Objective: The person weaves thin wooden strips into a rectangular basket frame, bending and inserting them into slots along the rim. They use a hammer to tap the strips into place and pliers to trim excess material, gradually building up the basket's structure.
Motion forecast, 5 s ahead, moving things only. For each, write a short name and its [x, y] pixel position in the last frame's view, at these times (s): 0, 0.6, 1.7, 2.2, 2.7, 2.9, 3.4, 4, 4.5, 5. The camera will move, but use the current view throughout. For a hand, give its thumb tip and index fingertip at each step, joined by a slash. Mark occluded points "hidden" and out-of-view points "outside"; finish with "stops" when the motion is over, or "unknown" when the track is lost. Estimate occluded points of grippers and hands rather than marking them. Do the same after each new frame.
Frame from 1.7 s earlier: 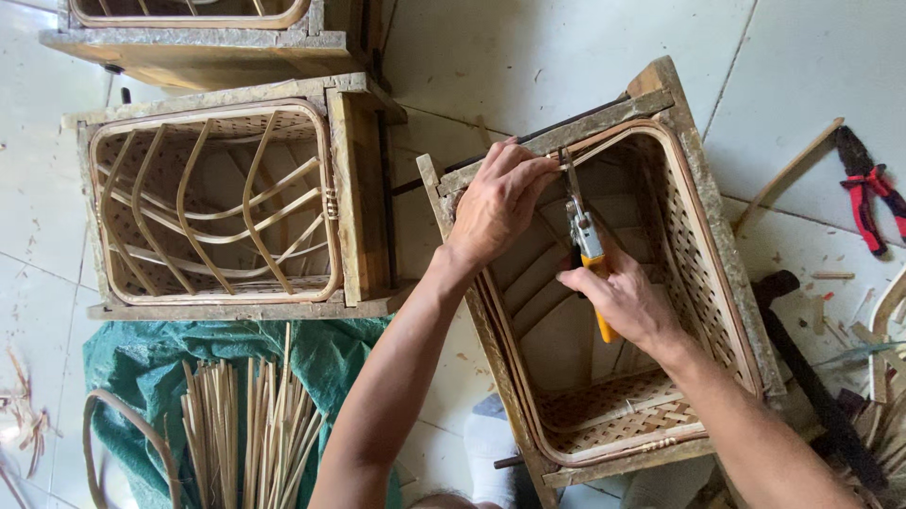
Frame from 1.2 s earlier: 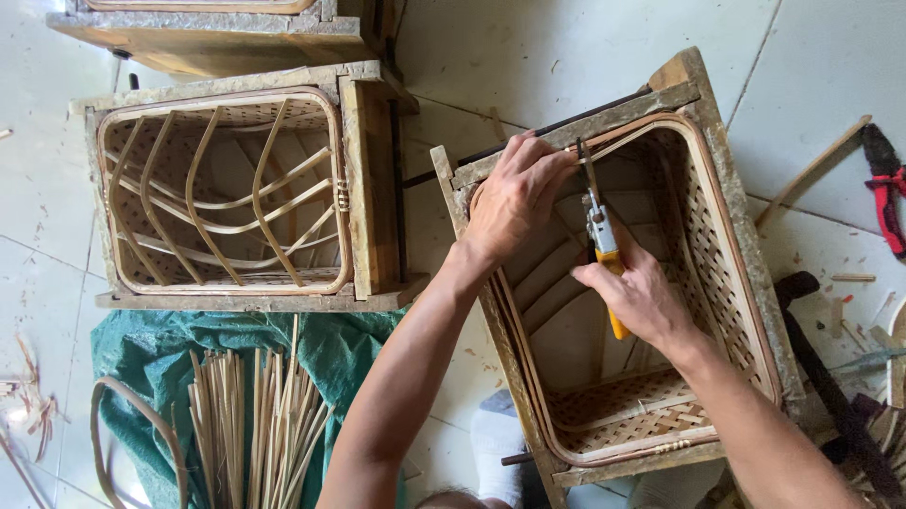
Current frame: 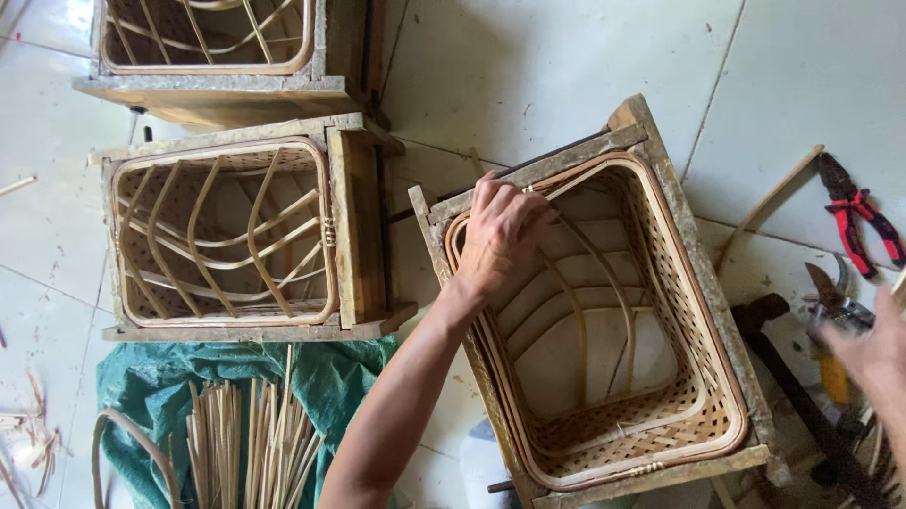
woven basket in wooden mould frame: [595, 314] [591, 317] [587, 321] [583, 319] [587, 323] [585, 325] [576, 314] [575, 316] [577, 315] [582, 328]
left hand: [550, 215]/[543, 199] [543, 219]/[541, 199] [546, 217]/[541, 206] [545, 217]/[538, 209] [546, 220]/[538, 214] [534, 219]/[544, 207] [526, 221]/[533, 203] [521, 222]/[530, 210] [528, 209]/[527, 201] [531, 211]/[529, 203]
right hand: [823, 310]/[870, 287] [557, 196]/[561, 202] [617, 166]/[604, 190] [621, 156]/[609, 157] [634, 157]/[611, 157] [597, 197]/[590, 204] [442, 220]/[488, 174] [465, 327]/[457, 313] [465, 323]/[456, 313] [486, 317]/[472, 314]

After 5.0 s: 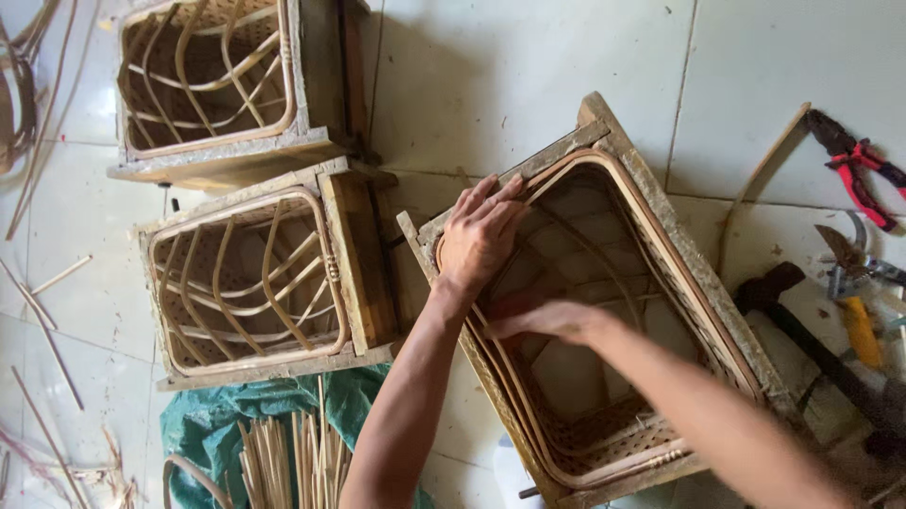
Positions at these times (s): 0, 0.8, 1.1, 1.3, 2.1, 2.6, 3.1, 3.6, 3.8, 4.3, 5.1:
woven basket in wooden mould frame: [595, 314] [596, 311] [599, 310] [596, 309] [587, 301] [571, 305] [578, 323] [577, 296] [576, 293] [578, 294] [576, 308]
curved thin rattan strip: [753, 173] [753, 173] [753, 173] [753, 173] [753, 173] [753, 173] [727, 191] [784, 302] [707, 292] [684, 289] [645, 298]
left hand: [522, 207]/[518, 199] [525, 211]/[517, 179] [526, 209]/[518, 178] [526, 205]/[519, 176] [519, 194]/[518, 169] [519, 194]/[515, 173] [514, 210]/[512, 190] [524, 188]/[524, 170] [522, 193]/[520, 172] [523, 197]/[525, 178] [507, 211]/[544, 177]
right hand: [498, 318]/[486, 317] [663, 225]/[613, 228] [667, 233]/[635, 220] [663, 236]/[636, 224] [597, 229]/[580, 219] outside [761, 153]/[776, 155] [755, 174]/[743, 153] [655, 169]/[648, 134] [619, 202]/[608, 182] [568, 236]/[561, 212]

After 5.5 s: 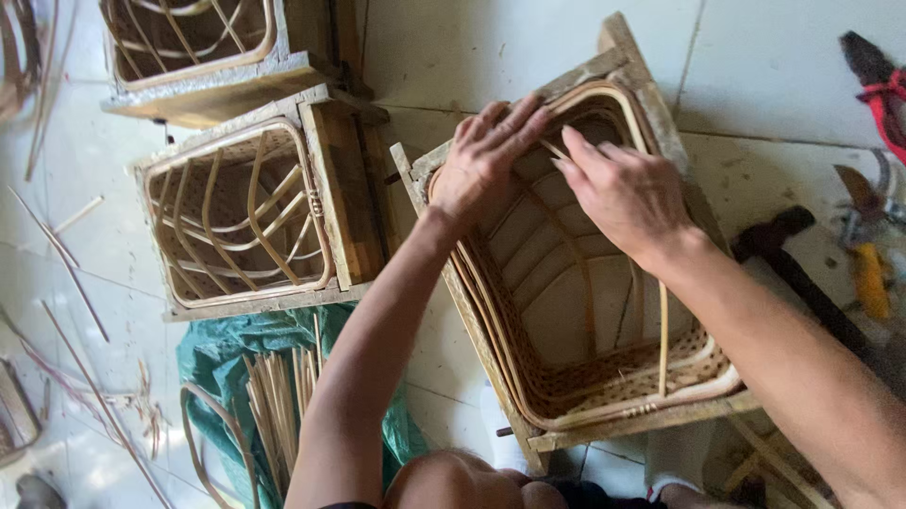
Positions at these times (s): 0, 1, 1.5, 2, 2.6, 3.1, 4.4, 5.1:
woven basket in wooden mould frame: [578, 257] [598, 236] [619, 246] [644, 221] [612, 254] [596, 242] [631, 260] [624, 267]
dark ball-peen hammer: [814, 290] [814, 290] hidden hidden [617, 143] [509, 154] [525, 318] [506, 344]
curved thin rattan strip: [653, 247] [639, 177] stops
left hand: [499, 156]/[544, 108] [460, 187]/[430, 177] [487, 187]/[451, 193] [500, 169]/[467, 173] [469, 221]/[437, 215] [470, 201]/[442, 198] [463, 267]/[439, 254] [483, 229]/[456, 210]
right hand: [562, 162]/[565, 131] [772, 299]/[779, 311] [839, 226]/[846, 220] outside [561, 107]/[578, 119] [486, 158]/[500, 160] [519, 269]/[497, 300] [478, 347]/[488, 337]

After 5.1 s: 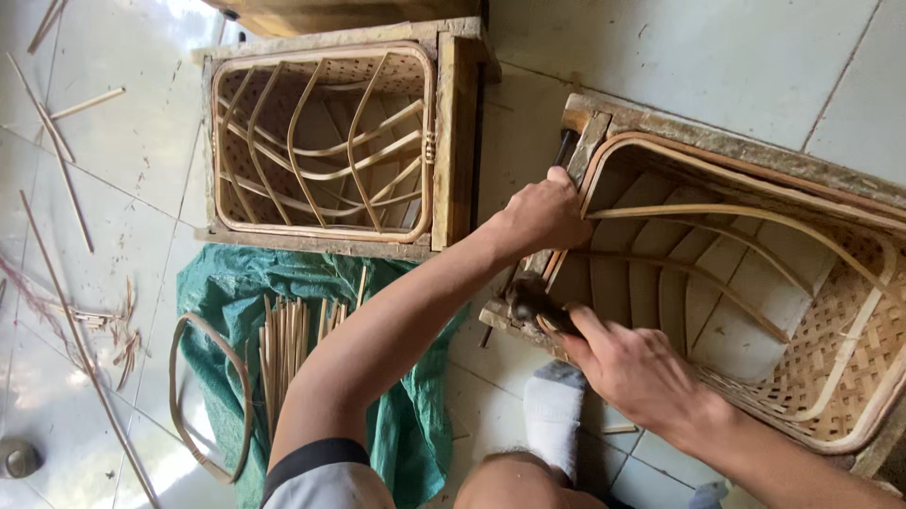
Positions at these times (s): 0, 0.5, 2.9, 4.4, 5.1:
woven basket in wooden mould frame: [729, 290] [735, 289] [713, 289] [724, 268] [683, 283]
red and black pliers: hidden hidden hidden [833, 324] outside
dark ball-peen hammer: [587, 339] [639, 336] hidden hidden [844, 434]
left hand: [580, 218]/[552, 192] [583, 226]/[554, 175] [542, 345]/[540, 379] [555, 307]/[518, 291] [627, 371]/[681, 328]
right hand: [570, 336]/[577, 329] [656, 369]/[640, 326] unknown

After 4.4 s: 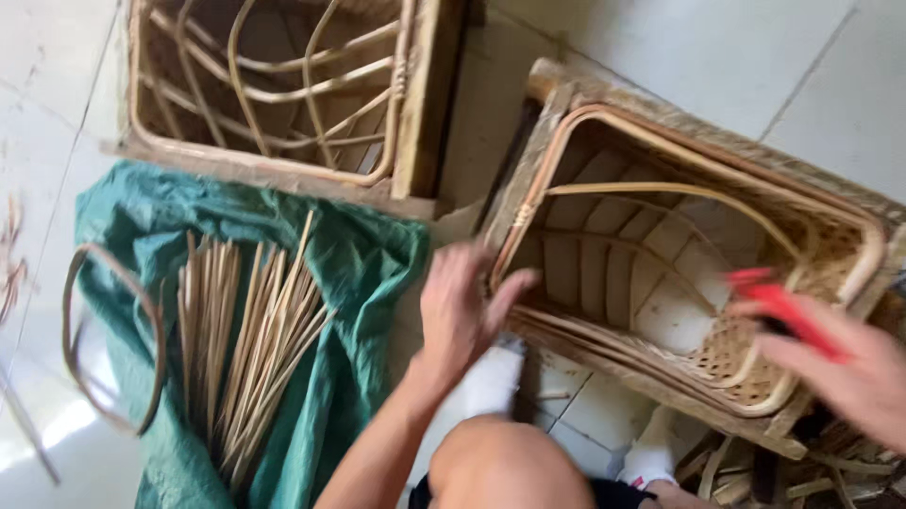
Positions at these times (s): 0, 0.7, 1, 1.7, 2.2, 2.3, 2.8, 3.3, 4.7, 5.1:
woven basket in wooden mould frame: [687, 254] [642, 269] [641, 265] [633, 255] [656, 265] [646, 263] [626, 270] [609, 273] [628, 287] [610, 291]
red and black pliers: [786, 311] outside outside outside hidden hidden hidden hidden [904, 406] [798, 308]
dark ball-peen hammer: hidden [755, 413] [758, 382] [852, 407] outside outside [902, 279] [851, 296] hidden [879, 260]
left hand: [524, 283]/[486, 265] [582, 351]/[637, 312] [600, 373]/[642, 337] [625, 385]/[634, 349] [741, 240]/[771, 167] [767, 233]/[766, 154] [760, 231]/[735, 167] [724, 212]/[703, 175] [784, 199]/[784, 185] [775, 204]/[775, 180]
right hand: [765, 346]/[743, 319] [820, 379]/[833, 376] [757, 397]/[771, 371] [825, 420]/[822, 409] [905, 349]/[880, 357] outside/[888, 317] [897, 293]/[875, 291] [855, 308]/[845, 304] [887, 401]/[860, 400] [791, 364]/[753, 324]

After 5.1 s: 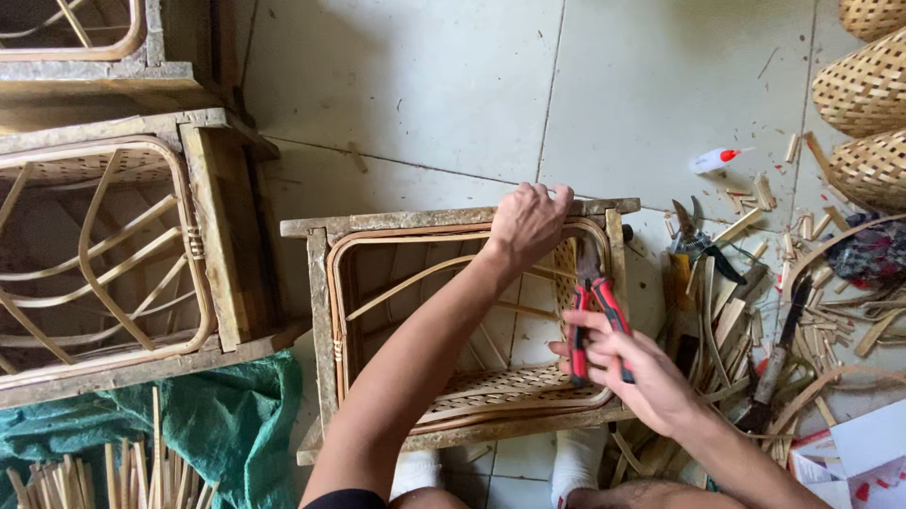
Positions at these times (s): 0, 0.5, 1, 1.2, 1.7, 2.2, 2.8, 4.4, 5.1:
woven basket in wooden mould frame: [470, 328] [471, 328] [473, 328] [472, 325] [446, 324] [442, 317] [452, 317] [491, 286] [473, 297]
red and black pliers: [593, 293] [595, 283] [601, 277] [604, 275] [617, 294] [639, 302] [643, 291] [643, 291] hidden
flat thin rattan strip: hidden hidden hidden hidden hidden hidden [720, 366] hidden [484, 280]
left hand: [555, 212]/[548, 193] [552, 212]/[550, 194] [554, 208]/[551, 200] [556, 214]/[550, 201] [547, 231]/[540, 199] [532, 243]/[473, 215] [360, 314]/[345, 281] [343, 359]/[310, 335] [333, 348]/[294, 325]
right hand: [601, 343]/[571, 317] [593, 319]/[568, 302] [607, 321]/[586, 316] [613, 316]/[582, 311] [609, 340]/[576, 326] [628, 330]/[623, 334] [716, 361]/[720, 354] unknown

